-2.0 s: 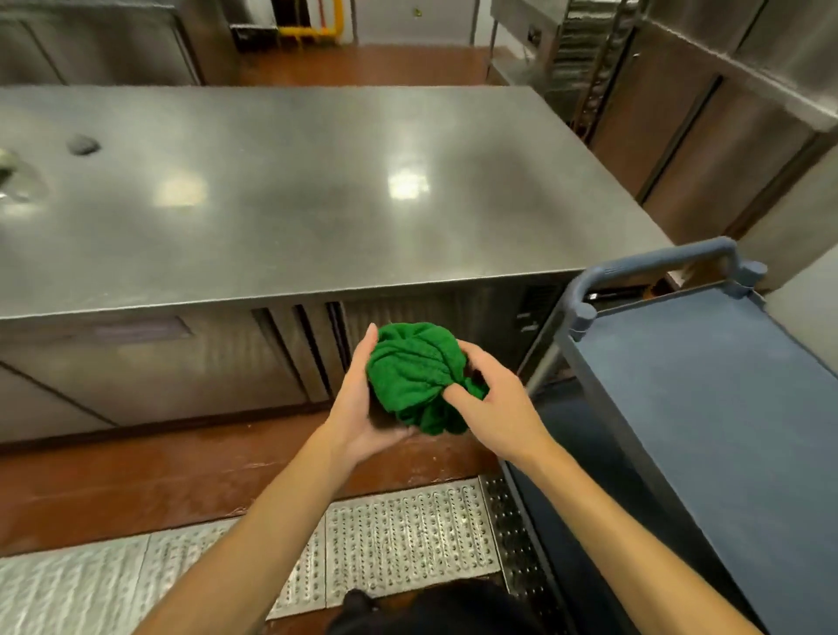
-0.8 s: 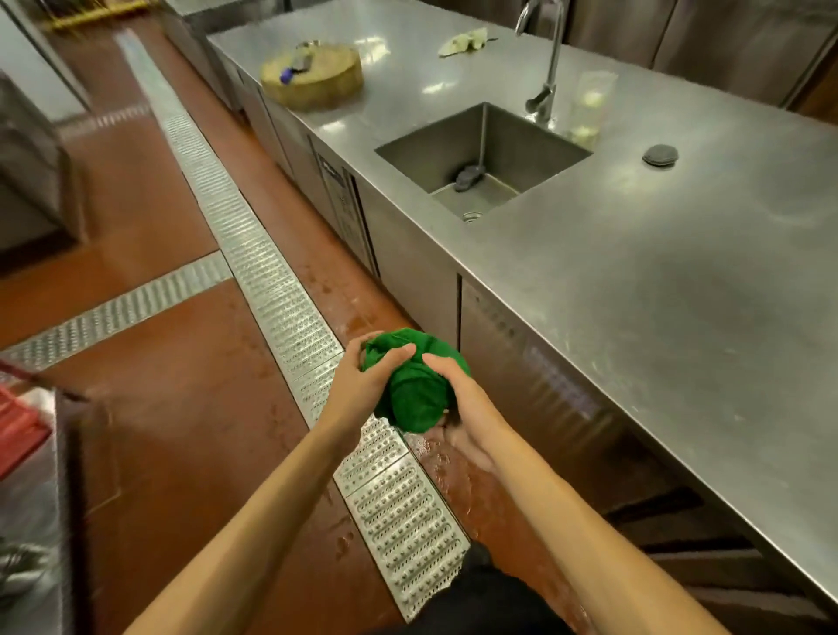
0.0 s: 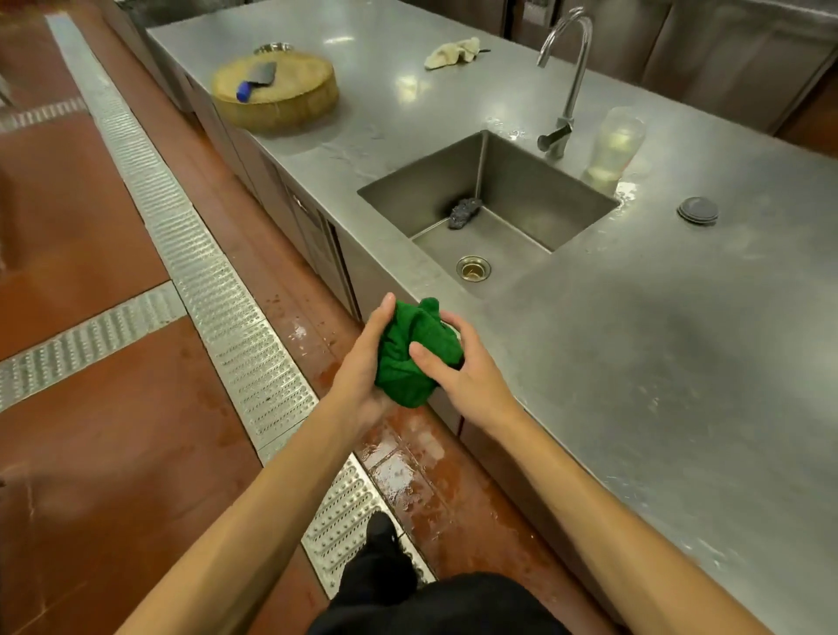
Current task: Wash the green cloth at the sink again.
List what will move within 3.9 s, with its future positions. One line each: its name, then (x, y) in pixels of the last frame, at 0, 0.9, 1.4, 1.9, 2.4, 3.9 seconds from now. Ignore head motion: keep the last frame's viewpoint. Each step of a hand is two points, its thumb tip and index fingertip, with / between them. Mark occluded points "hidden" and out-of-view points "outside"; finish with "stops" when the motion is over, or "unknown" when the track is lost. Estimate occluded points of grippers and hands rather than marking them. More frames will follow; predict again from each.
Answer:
green cloth: (414, 352) (483, 123) (506, 114) (501, 144) (497, 143) (500, 117)
left hand: (401, 303)/(429, 322) (494, 109)/(486, 111) (516, 106)/(511, 103) (522, 126)/(505, 129) (501, 134)/(497, 139) (510, 136)/(507, 119)
right hand: (409, 348)/(432, 314) (463, 152)/(495, 121) (485, 144)/(490, 133) (490, 157)/(490, 156) (489, 172)/(525, 123) (519, 80)/(512, 92)

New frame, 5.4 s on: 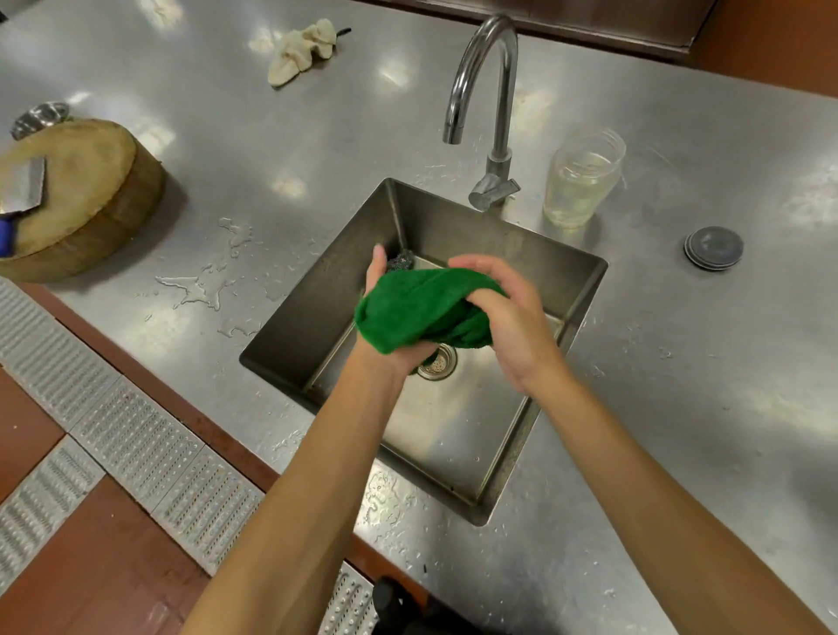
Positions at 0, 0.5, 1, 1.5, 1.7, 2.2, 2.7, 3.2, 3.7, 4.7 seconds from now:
green cloth: (426, 308) (424, 314) (470, 344) (455, 312) (467, 320) (445, 365) (436, 354) (430, 291) (439, 314) (439, 304)
left hand: (401, 251)/(451, 277) (419, 253)/(438, 271) (450, 325)/(424, 324) (481, 338)/(452, 273) (479, 343)/(450, 272) (470, 358)/(437, 271) (444, 321)/(423, 318) (436, 275)/(434, 262) (430, 288)/(417, 284) (444, 278)/(455, 262)
right hand: (465, 291)/(448, 264) (478, 331)/(500, 266) (470, 307)/(462, 304) (445, 294)/(448, 281) (508, 312)/(526, 313) (480, 339)/(462, 293) (472, 335)/(473, 307) (432, 337)/(443, 332) (424, 360)/(433, 339) (448, 372)/(464, 352)

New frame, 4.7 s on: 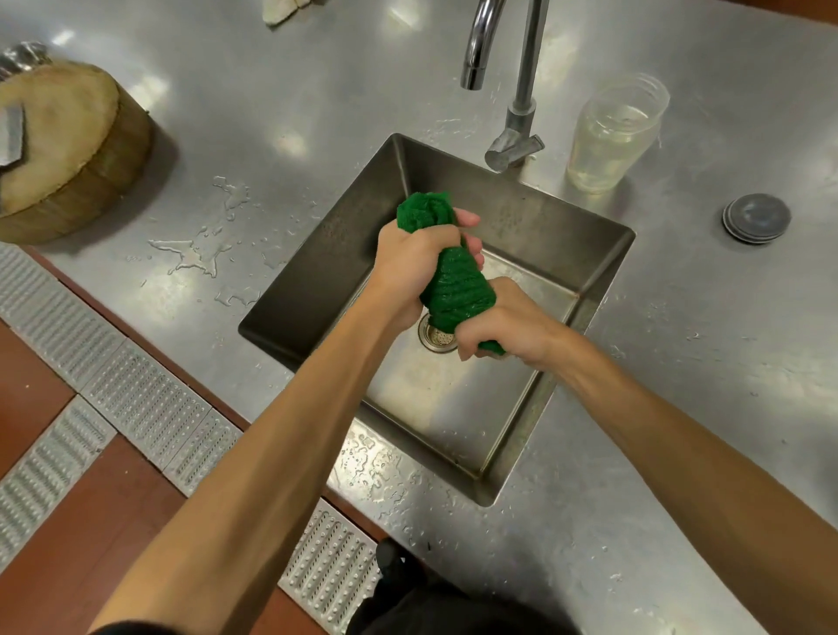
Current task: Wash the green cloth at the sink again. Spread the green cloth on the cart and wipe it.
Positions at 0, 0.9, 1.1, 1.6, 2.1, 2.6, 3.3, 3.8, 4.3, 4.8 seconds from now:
green cloth: (452, 279) (446, 282) (449, 295) (520, 387) outside hidden hidden hidden hidden hidden
left hand: (457, 249)/(471, 231) (464, 245)/(468, 227) (459, 231)/(465, 233) (536, 333)/(519, 306) outside unknown
right hand: (459, 355)/(477, 333) (433, 342)/(446, 343) (466, 284)/(433, 321) (543, 420)/(563, 376) outside unknown

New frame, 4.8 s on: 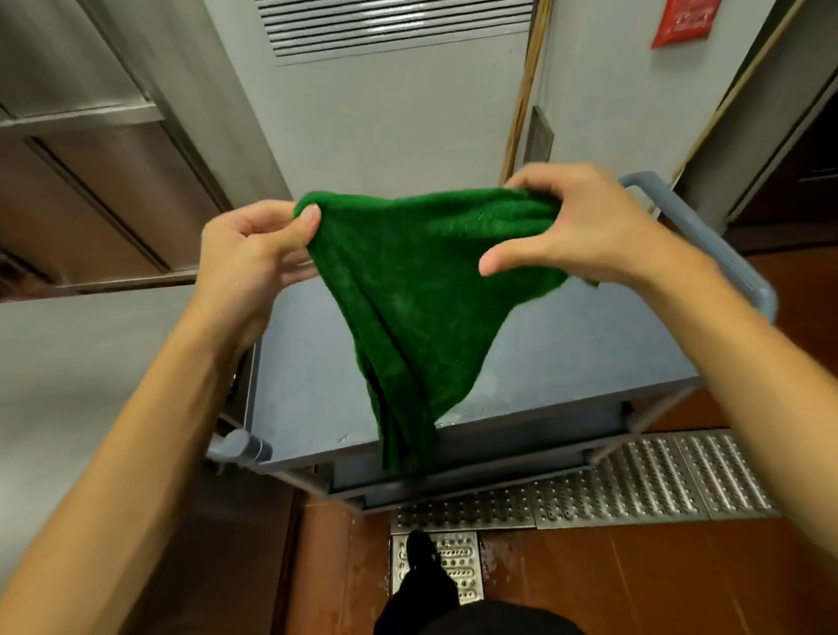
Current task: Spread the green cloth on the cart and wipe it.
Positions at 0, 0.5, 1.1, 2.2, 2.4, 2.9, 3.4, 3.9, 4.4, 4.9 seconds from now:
green cloth: (419, 295) (369, 242) (426, 325) (447, 361) (452, 373) (468, 380) (499, 373) (542, 358) (547, 362) (530, 349)
left hand: (318, 213)/(326, 221) (342, 161)/(335, 161) (417, 331)/(421, 322) (458, 377)/(447, 389) (466, 393)/(452, 407) (483, 398)/(477, 402) (537, 381)/(541, 365) (580, 363)/(594, 340) (537, 345)/(533, 331) (490, 329)/(465, 314)
right hand: (477, 252)/(497, 222) (456, 179)/(455, 165) (491, 321)/(494, 290) (509, 365)/(484, 364) (519, 382)/(494, 380) (563, 392)/(535, 385) (628, 378)/(607, 368) (674, 358)/(670, 342) (607, 348)/(662, 339) (587, 316)/(616, 313)

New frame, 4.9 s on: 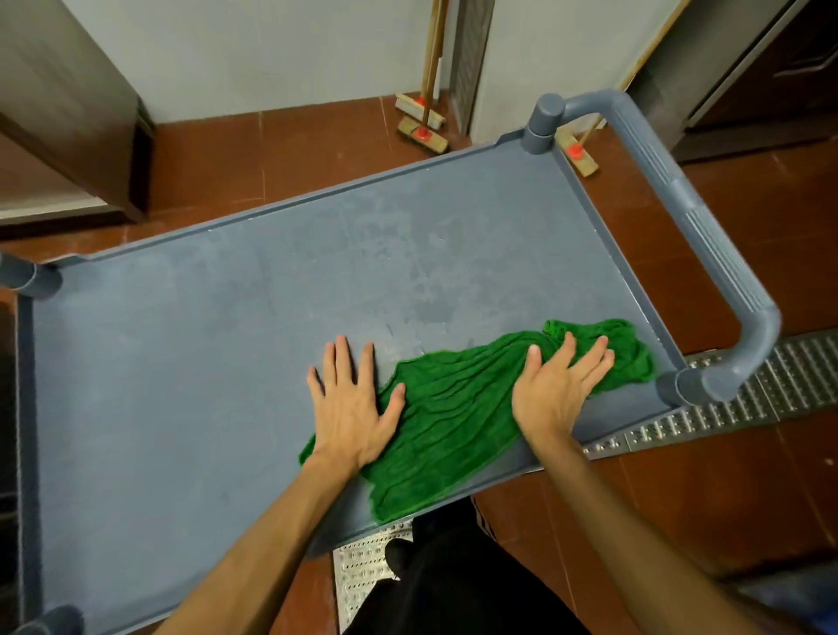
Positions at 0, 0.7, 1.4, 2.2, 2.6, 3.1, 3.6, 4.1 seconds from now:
green cloth: (458, 406) (388, 373) (381, 368) (372, 363) (403, 415) (443, 517) outside (175, 541)
left hand: (401, 386)/(367, 349) (360, 380)/(343, 347) (365, 350)/(343, 339) (257, 284)/(269, 275) (227, 406)/(240, 363) (417, 546)/(407, 454) outside outside
right hand: (536, 349)/(573, 339) (350, 329)/(358, 307) (384, 362)/(395, 330) (482, 246)/(474, 288) (454, 370)/(456, 301) (418, 562)/(436, 531) outside (202, 420)/(249, 387)

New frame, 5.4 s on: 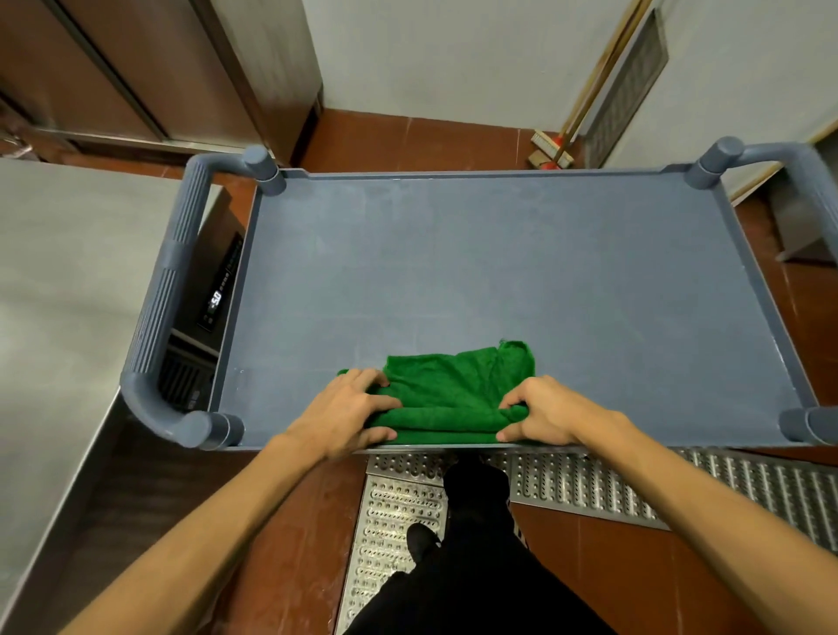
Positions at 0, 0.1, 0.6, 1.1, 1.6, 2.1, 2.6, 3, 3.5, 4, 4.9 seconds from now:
green cloth: (449, 395) (450, 397) (444, 399) (380, 401) (369, 398) (440, 401) (519, 402) (590, 399) (668, 404) (701, 403) (665, 349)
left hand: (398, 431)/(401, 398) (393, 433)/(401, 403) (364, 435)/(386, 409) (295, 438)/(317, 409) (294, 428)/(317, 406) (379, 437)/(393, 411) (468, 435)/(475, 408) (551, 433)/(552, 411) (625, 436)/(624, 414) (666, 434)/(659, 415) (603, 306)/(588, 273)
right hand: (495, 436)/(498, 403) (504, 436)/(507, 404) (476, 438)/(484, 406) (403, 436)/(413, 408) (396, 431)/(394, 404) (478, 435)/(475, 406) (564, 433)/(552, 403) (642, 433)/(624, 407) (729, 437)/(703, 409) (767, 420)/(744, 399) (718, 344)/(727, 316)

